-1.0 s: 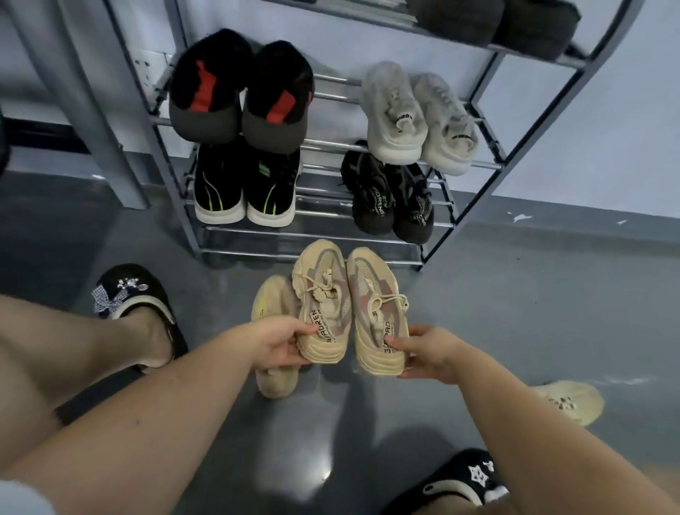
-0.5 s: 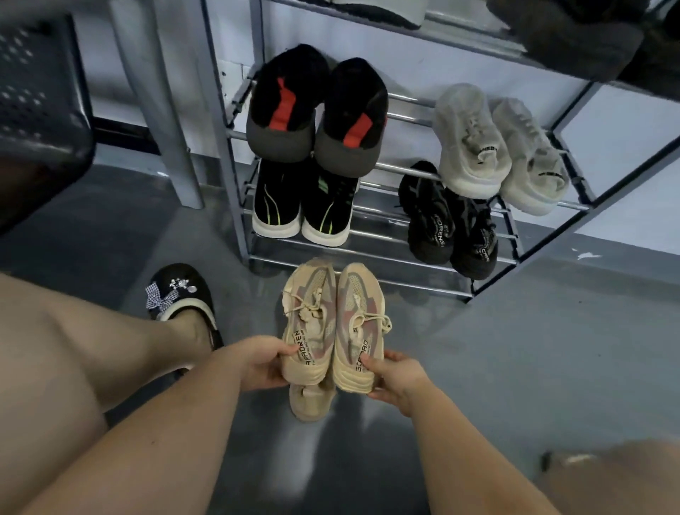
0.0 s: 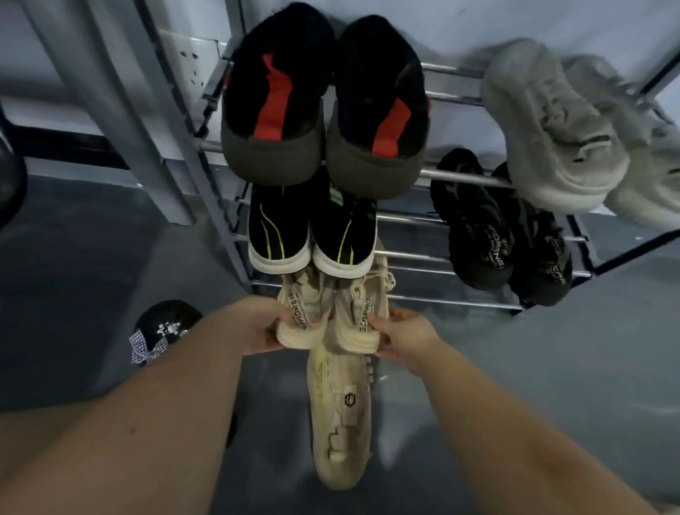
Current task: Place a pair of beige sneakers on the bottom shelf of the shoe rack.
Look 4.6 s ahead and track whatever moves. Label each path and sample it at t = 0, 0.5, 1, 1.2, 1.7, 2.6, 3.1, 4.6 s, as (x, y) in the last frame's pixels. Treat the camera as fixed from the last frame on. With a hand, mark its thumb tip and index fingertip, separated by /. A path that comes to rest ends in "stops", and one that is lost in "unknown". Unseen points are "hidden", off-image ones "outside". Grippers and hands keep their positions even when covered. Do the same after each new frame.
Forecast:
chunky beige sneaker with mauve panels: (304, 308) (292, 304) (290, 305) (282, 293) (281, 287) (285, 279) stops
chunky beige sneaker with mauve panels: (361, 308) (341, 307) (338, 306) (329, 292) (327, 289) (327, 270) stops
left hand: (295, 321)/(302, 317) (283, 311)/(286, 303) (291, 328)/(273, 325) (285, 305)/(273, 303) (279, 293)/(265, 295) (361, 433)/(339, 381) (354, 428)/(315, 380) (530, 441)/(533, 379)
right hand: (365, 317)/(377, 315) (342, 308)/(355, 305) (323, 329)/(356, 309) (324, 305)/(347, 288) (328, 296)/(344, 283) (414, 467)/(429, 403) (365, 440)/(392, 392) (566, 463)/(583, 407)

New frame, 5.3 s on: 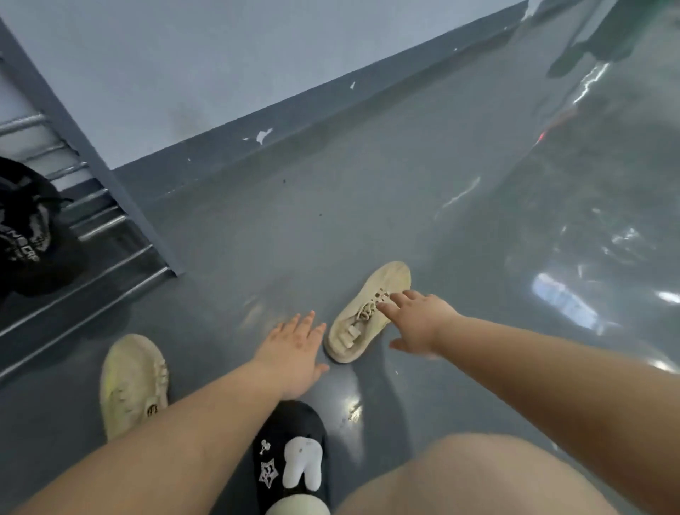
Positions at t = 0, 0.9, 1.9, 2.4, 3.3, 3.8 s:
beige knit sneaker with yellow stripe: (134, 387) (134, 387) (134, 415) (119, 412) (66, 328) (67, 327)
beige knit sneaker with yellow stripe: (368, 311) (351, 304) (209, 383) (201, 374) (127, 299) (135, 299)
left hand: (329, 356)/(325, 313) (328, 334)/(319, 322) (158, 461)/(125, 460) (129, 474)/(121, 458) (45, 336)/(40, 333) (73, 330)/(48, 330)
right hand: (387, 340)/(376, 298) (337, 340)/(360, 313) (203, 464)/(220, 375) (202, 440)/(209, 366) (112, 292)/(117, 279) (106, 317)/(133, 277)

